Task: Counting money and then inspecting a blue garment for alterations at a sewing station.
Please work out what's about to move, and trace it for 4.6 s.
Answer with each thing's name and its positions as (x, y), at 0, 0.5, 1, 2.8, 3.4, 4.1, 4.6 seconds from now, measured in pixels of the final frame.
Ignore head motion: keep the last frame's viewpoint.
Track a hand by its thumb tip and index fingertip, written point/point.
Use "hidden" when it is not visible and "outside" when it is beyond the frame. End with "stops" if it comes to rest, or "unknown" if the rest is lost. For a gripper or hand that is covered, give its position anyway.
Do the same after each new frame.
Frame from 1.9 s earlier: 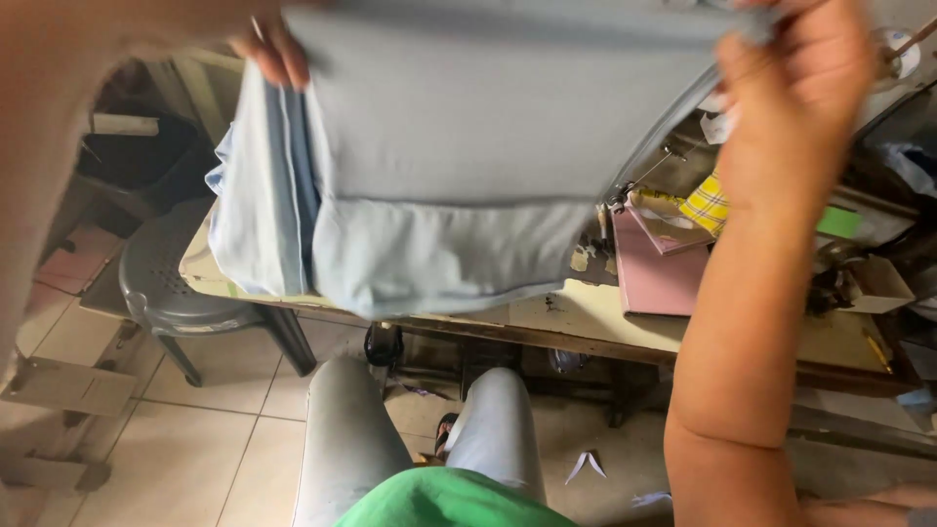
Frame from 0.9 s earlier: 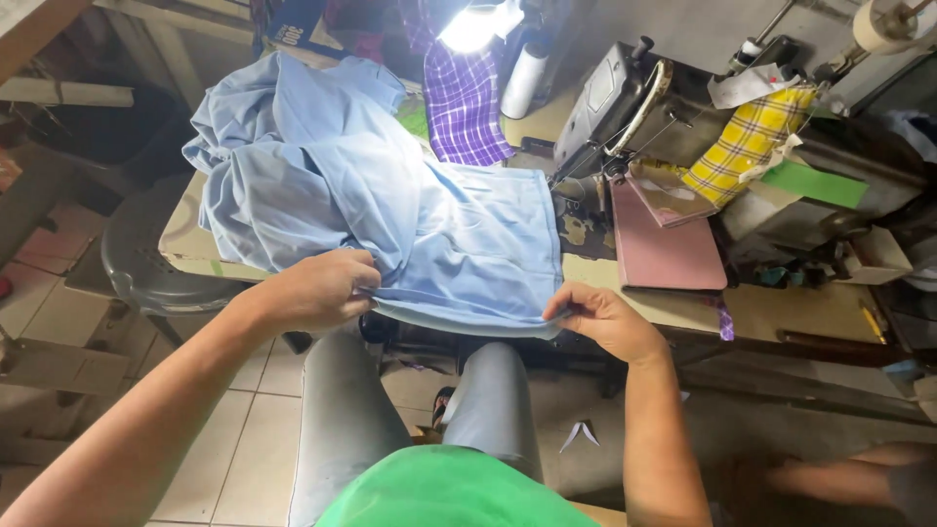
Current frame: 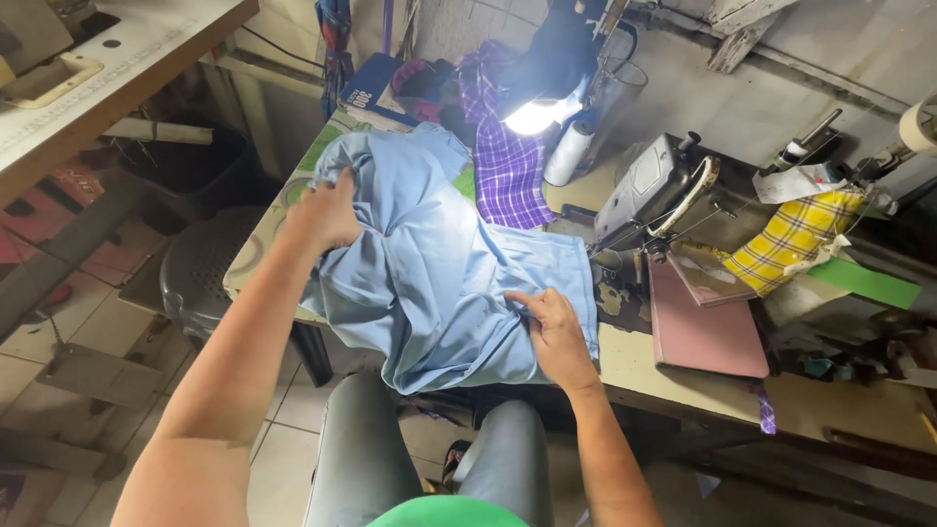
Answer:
light blue garment: (432, 263) (418, 252) (438, 249) (431, 245) (439, 282) (447, 267) (452, 262)
left hand: (372, 232)/(351, 173) (347, 165)/(326, 96) (415, 188)/(411, 157) outside (514, 402)/(516, 358) (541, 355)/(552, 335) (534, 355)/(543, 338)
right hand: (534, 318)/(505, 293) (526, 317)/(497, 302) (522, 311)/(496, 299) (524, 302)/(522, 287) (544, 344)/(550, 330) (545, 351)/(556, 336) (560, 353)/(564, 347)

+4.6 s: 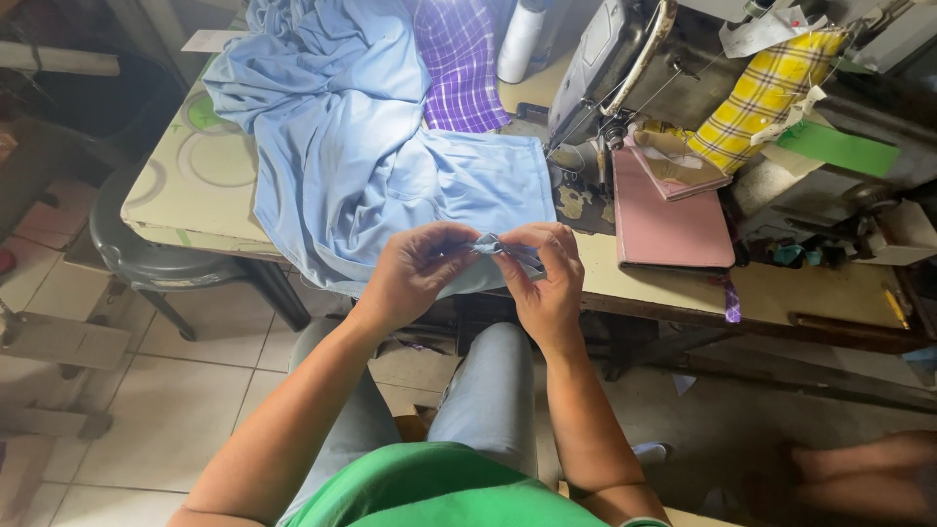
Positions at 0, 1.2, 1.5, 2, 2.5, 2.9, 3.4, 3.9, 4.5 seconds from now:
light blue garment: (366, 154) (369, 149) (367, 148) (369, 146) (370, 145) (370, 143) (370, 148) (360, 144) (358, 135)
left hand: (473, 254)/(483, 235) (469, 233)/(476, 222) (469, 234)/(476, 221) (478, 245)/(488, 232) (481, 236)/(491, 230) (485, 241)/(495, 225) (492, 256)/(501, 215) (397, 266)/(399, 223) (433, 226)/(445, 218)
right hand: (497, 246)/(500, 238) (504, 244)/(505, 231) (491, 242)/(500, 236) (500, 241)/(503, 244) (502, 237)/(498, 228) (504, 243)/(510, 232) (539, 227)/(530, 223) (570, 204)/(559, 204) (606, 218)/(594, 219)

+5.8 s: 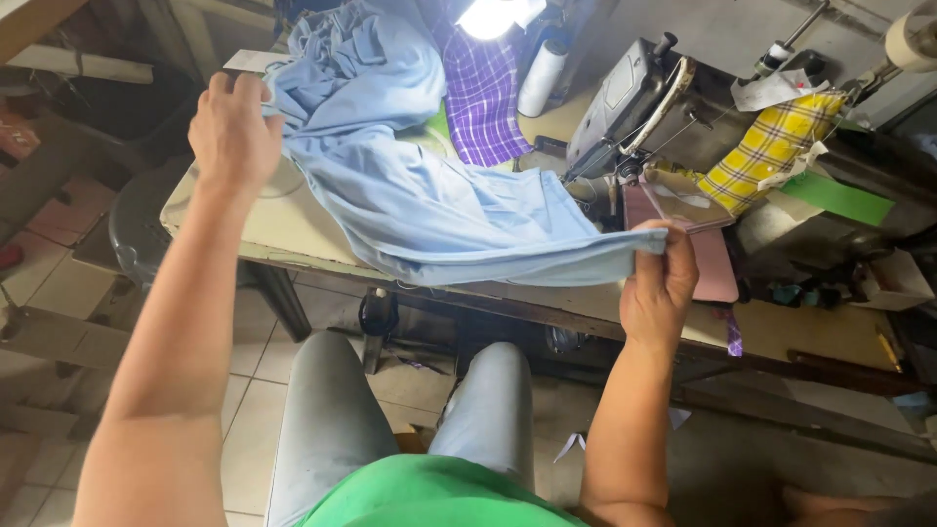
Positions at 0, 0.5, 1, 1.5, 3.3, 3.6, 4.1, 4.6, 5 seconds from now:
light blue garment: (410, 176) (390, 160) (377, 145) (386, 117) (371, 107) (373, 161) (366, 155) (366, 149) (362, 143)
left hand: (268, 118)/(259, 97) (455, 247)/(437, 218) (437, 209)/(433, 203) (399, 171)/(401, 150) unknown
right hand: (650, 239)/(637, 236) (659, 139)/(654, 132) (668, 84)/(656, 77) (661, 70)/(651, 68) (612, 104)/(615, 83) (558, 194)/(558, 185) stops

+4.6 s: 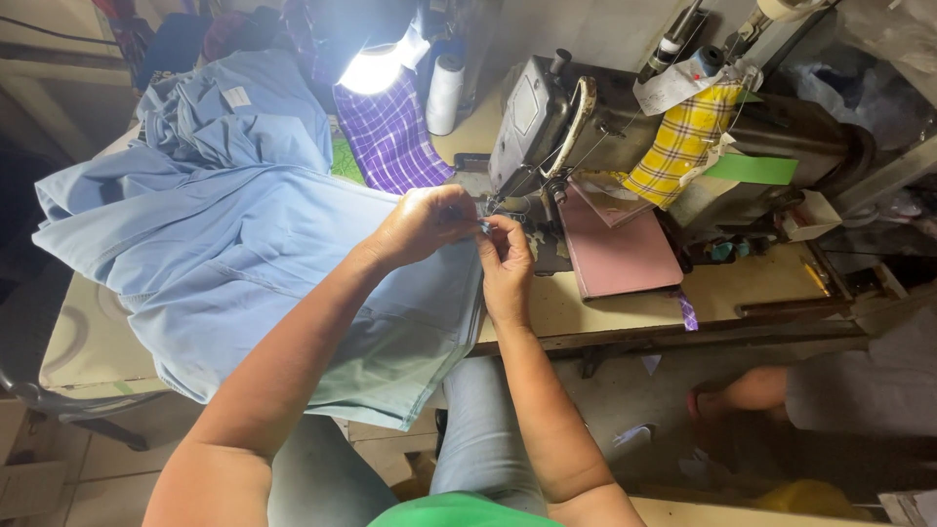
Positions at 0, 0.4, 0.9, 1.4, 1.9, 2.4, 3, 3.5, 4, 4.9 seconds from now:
left hand: (475, 232)/(473, 218) (467, 235)/(474, 216) (474, 242)/(473, 229) (472, 231)/(476, 225) (463, 234)/(476, 221) (396, 224)/(395, 201) (375, 228)/(375, 212) (373, 218)/(368, 203) (362, 243)/(367, 234) (361, 193)/(360, 184)

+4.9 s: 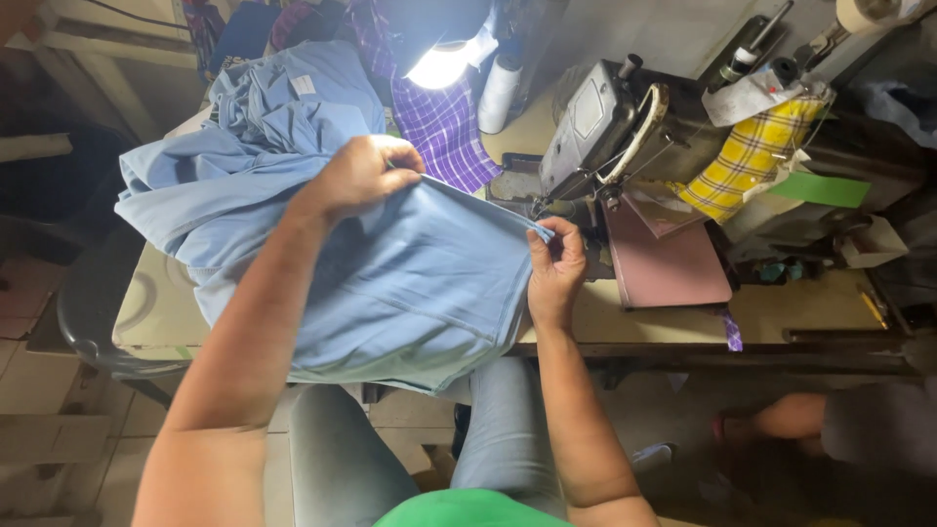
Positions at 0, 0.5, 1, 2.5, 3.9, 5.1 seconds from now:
light blue garment: (322, 220) (338, 274) (328, 215) (320, 223) (302, 238) (307, 225)
left hand: (417, 181)/(416, 172) (263, 202)/(275, 200) (394, 218)/(392, 211) (762, 178)/(769, 177) (470, 266)/(481, 258) (410, 245)/(413, 228)
right hand: (532, 227)/(542, 226) (508, 274)/(528, 259) (496, 257)/(507, 248) (502, 257)/(505, 252) (503, 254)/(511, 249) (516, 266)/(524, 266)

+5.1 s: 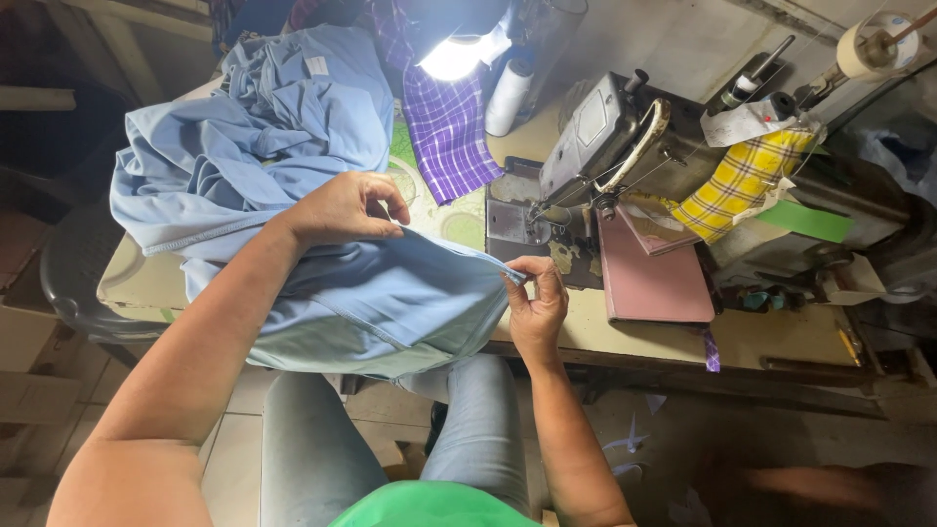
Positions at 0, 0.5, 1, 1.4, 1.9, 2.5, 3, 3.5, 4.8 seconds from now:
light blue garment: (300, 205) (307, 207) (301, 215) (301, 215) (301, 215) (301, 216) (333, 284) (301, 210) (300, 215)
left hand: (400, 236)/(406, 220) (402, 249)/(406, 237) (400, 244)/(402, 237) (392, 246)/(402, 239) (388, 238)/(394, 239) (384, 236)/(385, 231) (285, 207)/(281, 203) (359, 203)/(359, 197) (435, 240)/(449, 234)
right hand: (503, 267)/(511, 268) (507, 265)/(516, 265) (507, 264)/(517, 264) (507, 263)/(518, 262) (508, 260)/(517, 260) (510, 255)/(519, 254) (529, 290)/(553, 274) (467, 224)/(476, 215) (467, 229)/(476, 220)

